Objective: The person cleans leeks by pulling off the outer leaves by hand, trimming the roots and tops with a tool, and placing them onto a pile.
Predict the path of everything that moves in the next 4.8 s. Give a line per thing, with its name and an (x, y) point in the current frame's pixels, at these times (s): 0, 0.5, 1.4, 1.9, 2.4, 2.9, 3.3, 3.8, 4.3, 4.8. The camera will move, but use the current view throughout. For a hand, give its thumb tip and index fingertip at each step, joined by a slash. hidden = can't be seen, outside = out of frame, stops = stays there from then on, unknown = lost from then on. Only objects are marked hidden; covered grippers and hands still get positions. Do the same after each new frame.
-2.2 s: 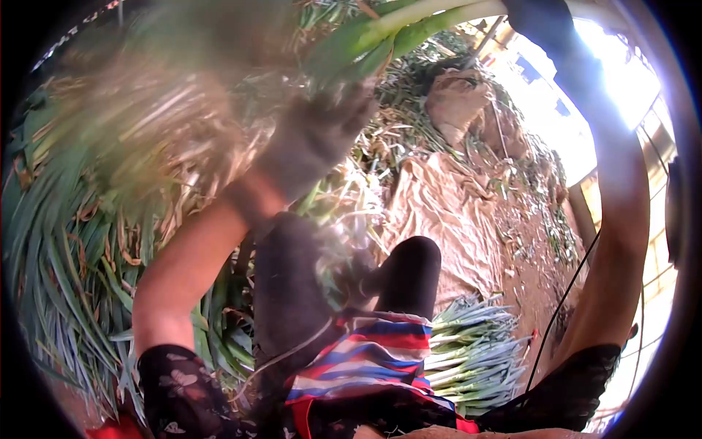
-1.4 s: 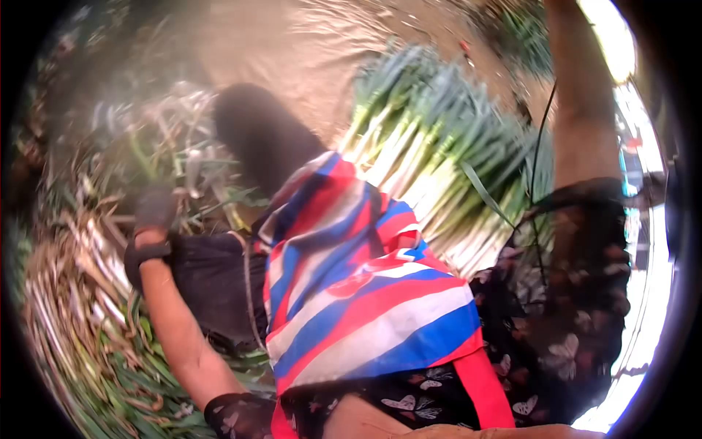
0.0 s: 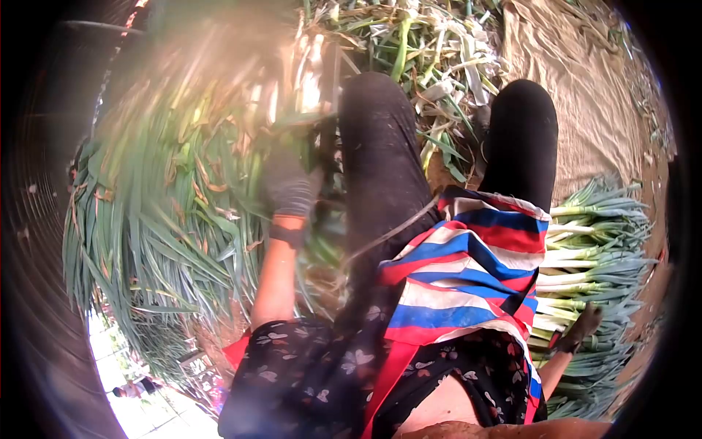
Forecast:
bunch of loose leek leaves: hidden (284, 207) (266, 148) (303, 116) (305, 144) (328, 78) outside outside hidden hidden
leek with white stalk: hidden hidden hidden hidden hidden hidden (242, 152) (246, 155) (248, 153) (257, 145)
left hand: (319, 163)/(283, 139) (303, 126)/(289, 117) (285, 190)/(260, 169) (293, 175)/(277, 162) (281, 161)/(296, 143) (261, 160)/(264, 142) (246, 172)/(236, 157) (249, 176)/(240, 161) (253, 175)/(242, 163) (287, 165)/(251, 144)
right hand: (590, 303)/(593, 305) (399, 116)/(373, 87) (316, 146)/(313, 145) (334, 51)/(334, 40) (362, 123)/(339, 115) (388, 64)/(375, 45) outside outside (422, 166)/(429, 166) (407, 112)/(407, 105)

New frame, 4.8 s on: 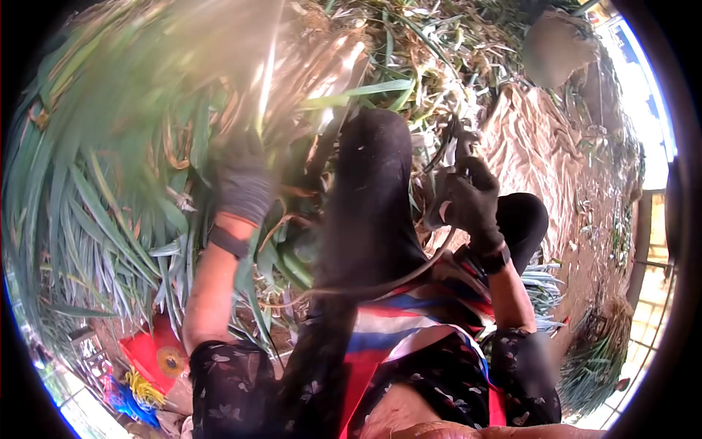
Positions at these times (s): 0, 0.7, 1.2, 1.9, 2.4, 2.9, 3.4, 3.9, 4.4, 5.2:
slim metal tool with hose: (463, 148) (307, 175) (304, 188) (296, 210) (284, 199) (264, 154) (288, 203) (287, 209) (283, 208) (297, 217)
leek with white stalk: (259, 132) (279, 143) (271, 128) (265, 158) (252, 201) (249, 228) (254, 149) (256, 211) (266, 297) (311, 184)
left hand: (283, 170)/(253, 127) (301, 234)/(303, 238) (278, 157)/(257, 144) (268, 161)/(262, 150) (261, 246)/(256, 221) (260, 289)/(257, 260) (258, 166)/(261, 148) (269, 246)/(267, 224) (276, 316)/(280, 296) (271, 194)/(239, 174)
right hand: (449, 178)/(450, 171) (286, 211)/(283, 204) (298, 231)/(300, 199) (290, 258)/(291, 199) (278, 242)/(282, 183) (250, 193)/(254, 184) (277, 253)/(282, 211) (284, 254)/(280, 230) (277, 251)/(278, 237) (281, 258)/(286, 247)

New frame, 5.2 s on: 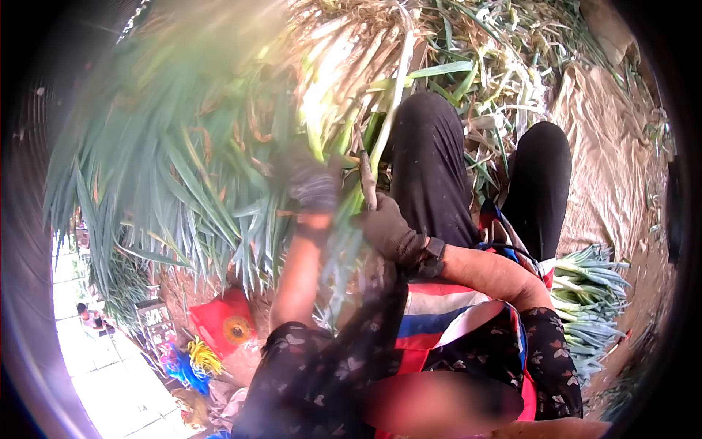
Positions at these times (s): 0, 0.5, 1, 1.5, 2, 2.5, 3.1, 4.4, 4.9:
slim metal tool with hose: (367, 179) (376, 174) (369, 173) (371, 168) (378, 164) (378, 161) (369, 160) (381, 160) (369, 166)
leek with white stalk: hidden hidden (351, 137) (355, 123) (350, 143) (350, 134) (333, 182) (337, 211) (382, 148)
left hand: (345, 160)/(315, 142) (336, 149)/(324, 142) (336, 60)/(331, 67) (352, 142)/(340, 127) (347, 162)/(334, 153) (356, 151)/(343, 147) (338, 207)/(322, 205) (337, 240)/(336, 235) (348, 142)/(338, 124)
right hand: (352, 215)/(357, 207) (359, 208)/(364, 201) (358, 212)/(362, 203) (357, 205)/(363, 198) (358, 196)/(362, 186) (356, 196)/(366, 186) (357, 193)/(365, 176) (368, 198)/(374, 186) (357, 204)/(359, 194)

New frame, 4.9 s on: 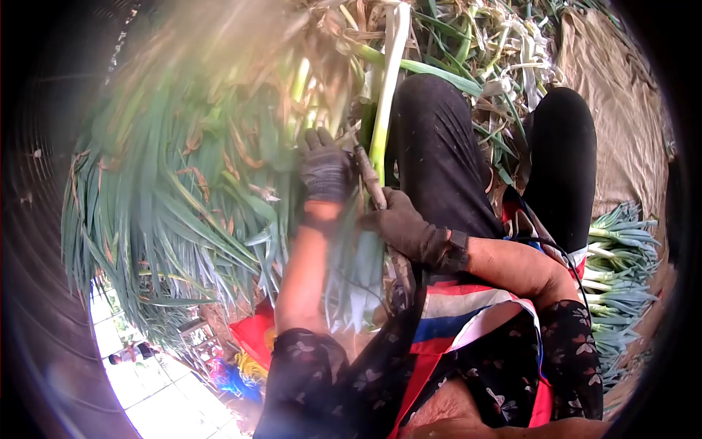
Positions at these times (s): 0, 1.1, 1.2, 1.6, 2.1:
slim metal tool with hose: (369, 176) (369, 185) (369, 188) (363, 189) (360, 181)
left hand: (343, 149)/(328, 131) (325, 137)/(307, 123) (330, 151)/(316, 133) (288, 73)/(284, 79) (285, 95)/(268, 95)

